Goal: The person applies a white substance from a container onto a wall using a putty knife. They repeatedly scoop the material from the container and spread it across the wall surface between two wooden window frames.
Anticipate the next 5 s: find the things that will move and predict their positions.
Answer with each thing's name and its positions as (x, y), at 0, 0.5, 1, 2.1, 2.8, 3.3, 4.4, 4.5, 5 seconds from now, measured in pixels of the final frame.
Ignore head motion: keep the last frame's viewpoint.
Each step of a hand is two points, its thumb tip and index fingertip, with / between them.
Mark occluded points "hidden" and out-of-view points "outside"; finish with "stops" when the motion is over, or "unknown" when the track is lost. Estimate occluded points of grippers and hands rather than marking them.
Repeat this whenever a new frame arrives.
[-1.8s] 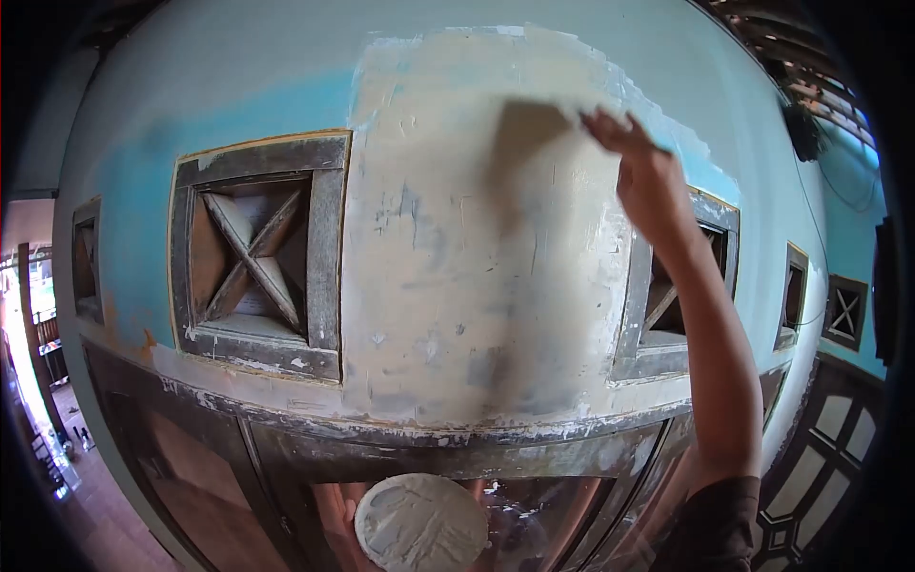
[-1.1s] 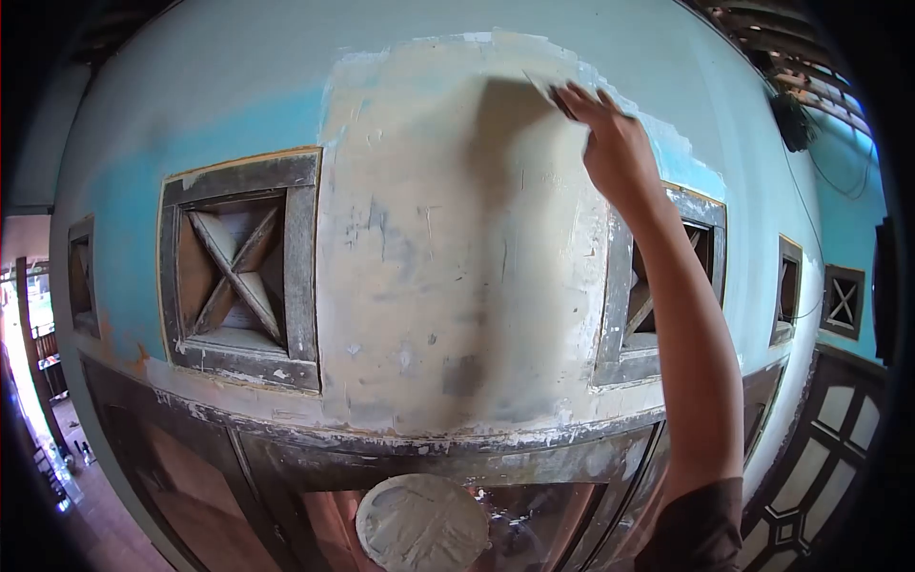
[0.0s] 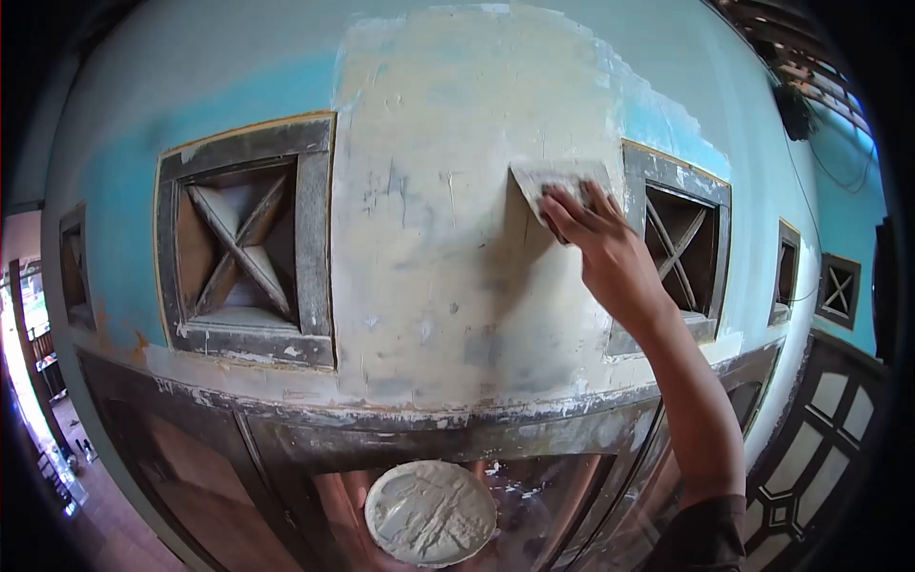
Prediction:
round container of white putty: (430, 513) (500, 521) (557, 523) (581, 518) (582, 518) (583, 521) (580, 518) (581, 516) (560, 512)
flat red putty knife: (560, 193) (589, 437) (612, 460) (648, 464) (620, 515) (612, 517) (612, 503) (616, 491) (611, 454)
left hand: (350, 497)/(400, 472) (433, 499)/(495, 478) (491, 505)/(544, 486) (519, 506)/(567, 484) (524, 509)/(574, 486) (525, 510)/(581, 490) (521, 507)/(573, 487) (520, 506)/(572, 484) (494, 500)/(547, 478)
right hand: (590, 237)/(550, 197) (613, 447)/(605, 434) (625, 472)/(624, 464) (666, 468)/(662, 456) (645, 532)/(626, 522) (640, 529)/(618, 522) (644, 508)/(630, 498) (644, 497)/(633, 484) (634, 455)/(630, 446)

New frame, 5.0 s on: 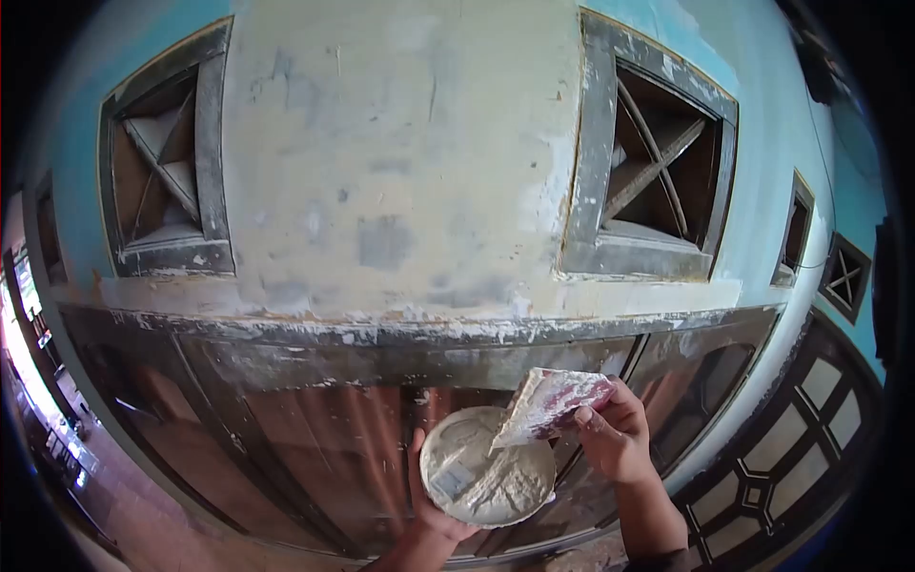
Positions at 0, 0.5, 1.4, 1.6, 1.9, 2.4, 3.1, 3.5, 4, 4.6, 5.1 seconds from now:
round container of white putty: (488, 466) (463, 463) (368, 462) (359, 456) (349, 454) (352, 450) (268, 447) (204, 419) (93, 343) (85, 329) (98, 323)
flat red putty knife: (550, 405) (513, 407) (360, 419) (353, 406) (339, 367) (370, 359) outside outside outside outside outside
left hand: (410, 438)/(474, 421) (389, 431)/(444, 411) (292, 430)/(337, 404) (291, 421)/(344, 402) (284, 417)/(329, 394) (284, 416)/(319, 391) (190, 425)/(225, 387) (150, 417)/(186, 384) (54, 365)/(66, 325) (47, 345)/(63, 301) (60, 334)/(71, 289)
right hand: (582, 412)/(578, 398) (548, 422)/(548, 407) (397, 442)/(389, 431) (388, 430)/(377, 417) (368, 395)/(365, 382) (402, 390)/(396, 373) outside outside outside outside outside

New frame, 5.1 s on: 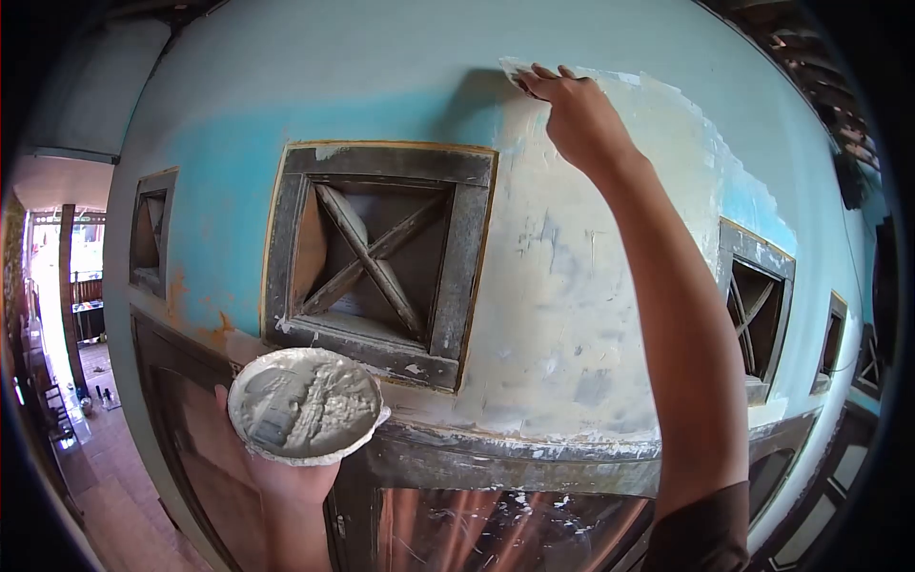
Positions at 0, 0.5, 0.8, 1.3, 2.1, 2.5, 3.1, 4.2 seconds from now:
round container of white putty: (306, 406) (325, 407) (325, 411) (322, 417) (325, 426) (327, 426) (349, 428) (342, 429)
flat red putty knife: (526, 76) (535, 172) (552, 110) (557, 90) (559, 192) (580, 129) (572, 138) (558, 97)
left hand: (222, 393)/(270, 357) (235, 394)/(295, 356) (237, 398)/(297, 359) (241, 402)/(292, 365) (245, 412)/(299, 375) (244, 412)/(302, 372) (262, 411)/(323, 373) (258, 412)/(320, 375)
right hand: (559, 97)/(522, 70) (569, 194)/(523, 164) (568, 141)/(532, 115) (573, 116)/(553, 99) (579, 232)/(543, 198) (591, 163)/(561, 131) (581, 167)/(554, 140) (583, 125)/(549, 92)

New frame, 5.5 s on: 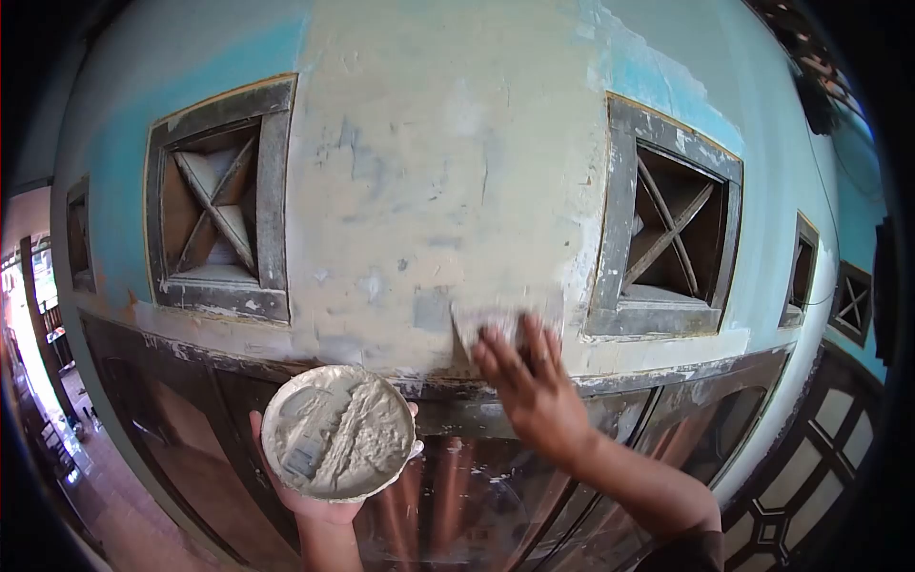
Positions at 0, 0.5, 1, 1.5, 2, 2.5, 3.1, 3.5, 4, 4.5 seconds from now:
round container of white putty: (337, 432) (457, 501) (502, 516) (522, 518) (517, 516) (504, 512) (502, 516) (499, 515) (504, 517) (482, 513)
flat red putty knife: (503, 332) (579, 438) (554, 507) (545, 504) (542, 513) (568, 516) (527, 527) (532, 526) (562, 478) (595, 414)
left hand: (257, 421)/(314, 378) (390, 476)/(475, 455) (436, 495)/(490, 476) (453, 495)/(518, 479) (455, 498)/(513, 482) (447, 497)/(495, 479) (443, 499)/(493, 481) (438, 500)/(489, 482) (441, 500)/(493, 480) (421, 487)/(487, 474)
right hand: (510, 387)/(482, 346) (599, 456)/(588, 439) (591, 528)/(574, 510) (569, 528)/(545, 505) (569, 537)/(546, 517) (594, 538)/(571, 520) (557, 554)/(532, 535) (568, 550)/(544, 532) (585, 492)/(578, 474) (629, 437)/(619, 400)

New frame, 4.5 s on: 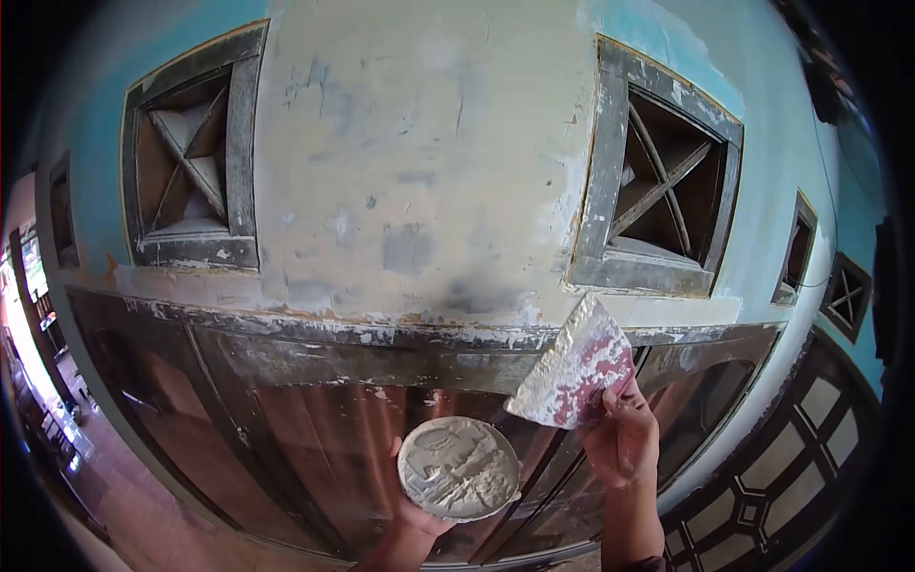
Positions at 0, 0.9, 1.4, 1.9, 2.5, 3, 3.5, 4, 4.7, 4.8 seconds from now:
round container of white putty: (459, 469) (356, 469) (362, 462) (366, 462) (373, 462) (376, 466) (368, 467) (364, 469) (354, 469) (351, 469)
flat red putty knife: (576, 369) (505, 131) (528, 173) (513, 159) (525, 115) (519, 114) (526, 135) (518, 234) (494, 80) (498, 82)
left hand: (397, 439)/(464, 427) (291, 442)/(346, 424) (297, 432)/(350, 427) (301, 434)/(357, 421) (308, 432)/(366, 420) (317, 439)/(368, 428) (314, 444)/(362, 431) (305, 435)/(364, 425) (292, 444)/(344, 427) (284, 438)/(343, 426)
right hand: (612, 396)/(602, 355) (528, 206)/(490, 136) (538, 230)/(508, 172) (537, 218)/(496, 162) (552, 173)/(512, 118) (554, 169)/(512, 113) (560, 203)/(511, 142) (542, 301)/(497, 250) (536, 146)/(486, 78) (523, 133)/(482, 82)

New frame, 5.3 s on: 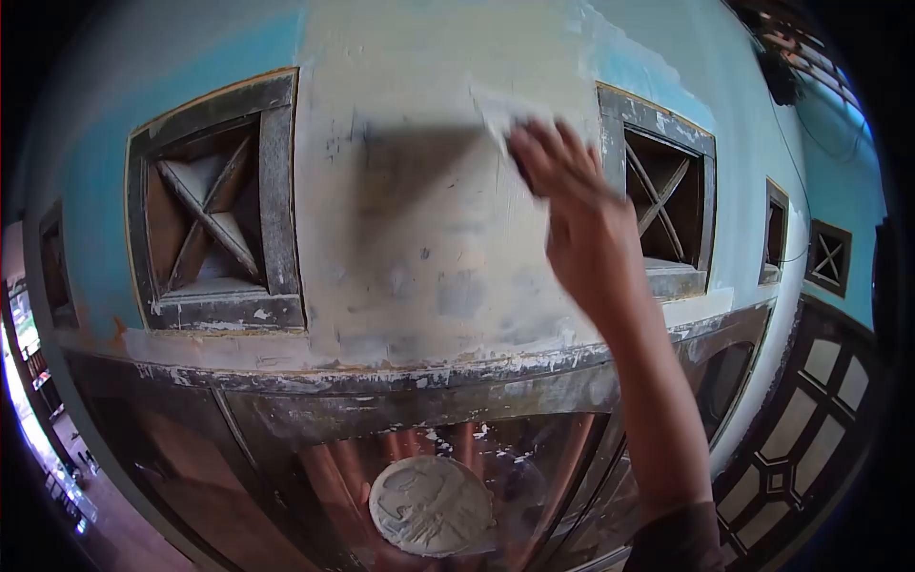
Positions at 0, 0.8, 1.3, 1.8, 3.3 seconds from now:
round container of white putty: (432, 506) (447, 499) (461, 509) (452, 514) (408, 503)
flat red putty knife: (518, 132) (475, 501) (476, 503) (467, 511) (479, 140)
left hand: (356, 492)/(410, 467) (382, 484)/(437, 462) (396, 496)/(449, 476) (386, 501)/(434, 480) (344, 488)/(395, 465)
right hand: (559, 198)/(512, 138) (521, 531)/(484, 510) (507, 539)/(474, 517) (517, 539)/(478, 525) (504, 180)/(467, 143)

